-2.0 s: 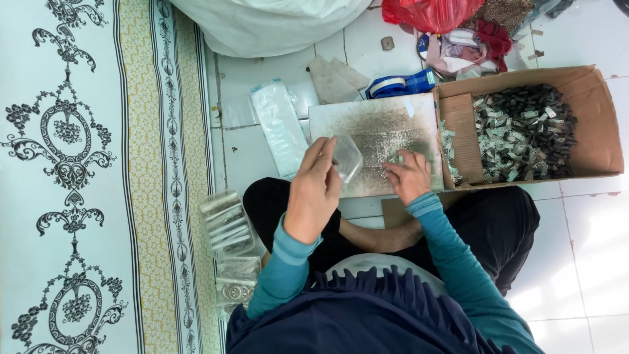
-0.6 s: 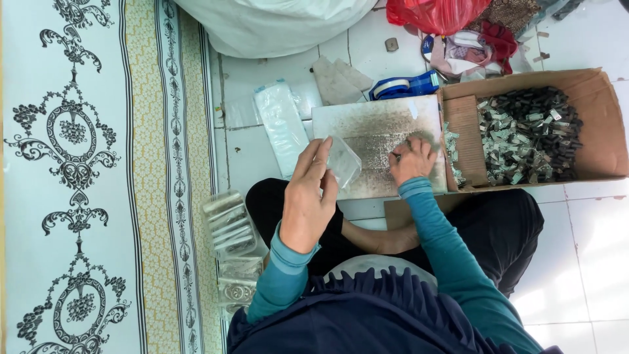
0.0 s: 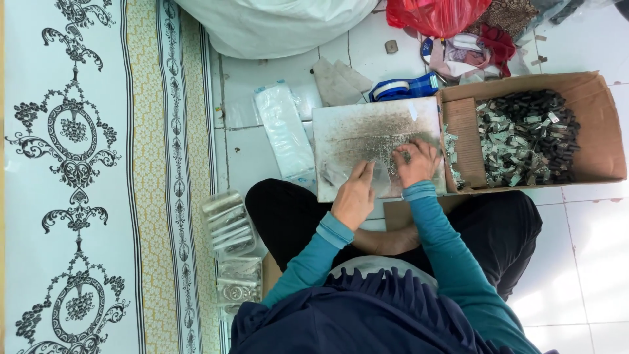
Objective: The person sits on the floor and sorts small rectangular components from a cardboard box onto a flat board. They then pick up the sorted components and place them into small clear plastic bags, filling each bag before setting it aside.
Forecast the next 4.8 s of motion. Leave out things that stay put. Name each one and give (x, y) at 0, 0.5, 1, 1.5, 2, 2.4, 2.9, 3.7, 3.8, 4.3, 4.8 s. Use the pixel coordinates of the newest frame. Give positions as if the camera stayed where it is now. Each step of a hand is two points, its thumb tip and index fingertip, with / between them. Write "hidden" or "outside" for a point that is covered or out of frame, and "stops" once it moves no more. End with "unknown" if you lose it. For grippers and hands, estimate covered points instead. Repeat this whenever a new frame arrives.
small clear plastic bag: (374, 177) (369, 172) (351, 164) (382, 165) (352, 159) (366, 163) (354, 163) (372, 178) (375, 179) (347, 162) (369, 169)
small rectangular component: hidden hidden hidden hidden (391, 159) (411, 160) (414, 162) (400, 162) hidden hidden hidden
left hand: (370, 185)/(372, 160) (366, 178)/(368, 156) (335, 174)/(338, 141) (374, 171)/(378, 144) (337, 169)/(340, 136) (357, 166)/(360, 141) (342, 167)/(344, 140) (369, 187)/(372, 163) (370, 185)/(372, 162) (337, 173)/(336, 142) (362, 177)/(365, 148)
right hand: (393, 152)/(400, 150) (387, 163)/(390, 157) (400, 170)/(405, 167) (400, 159)/(405, 153) (390, 160)/(391, 153) (394, 153)/(395, 149) (399, 152)/(396, 145) (401, 160)/(398, 157) (393, 167)/(388, 164) (400, 165)/(399, 156) (407, 156)/(406, 152)

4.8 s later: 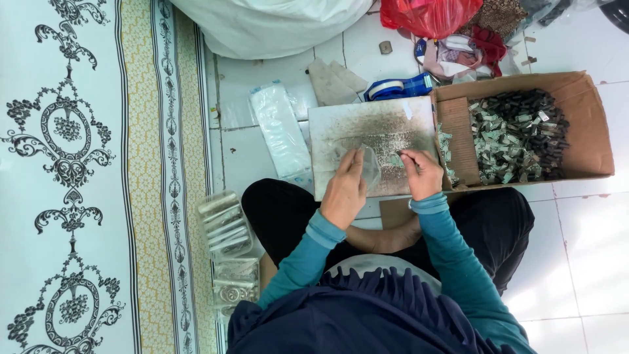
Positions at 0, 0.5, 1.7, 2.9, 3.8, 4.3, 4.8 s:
small clear plastic bag: (366, 167) (365, 163) (368, 167) (360, 164) (371, 160) (356, 157) (363, 158)
small rectangular component: hidden hidden hidden (404, 165) (388, 160) hidden hidden
small rectangular component: hidden hidden hidden hidden hidden (400, 166) (381, 158)
left hand: (360, 175)/(362, 147) (358, 170)/(361, 144) (362, 177)/(362, 150) (350, 172)/(349, 144) (360, 167)/(361, 139) (346, 166)/(346, 135) (351, 162)/(352, 136)
right hand: (403, 155)/(401, 151) (402, 153)/(399, 147) (391, 156)/(391, 151) (396, 164)/(404, 162) (382, 161)/(382, 152) (391, 164)/(399, 163) (376, 158)/(382, 152)

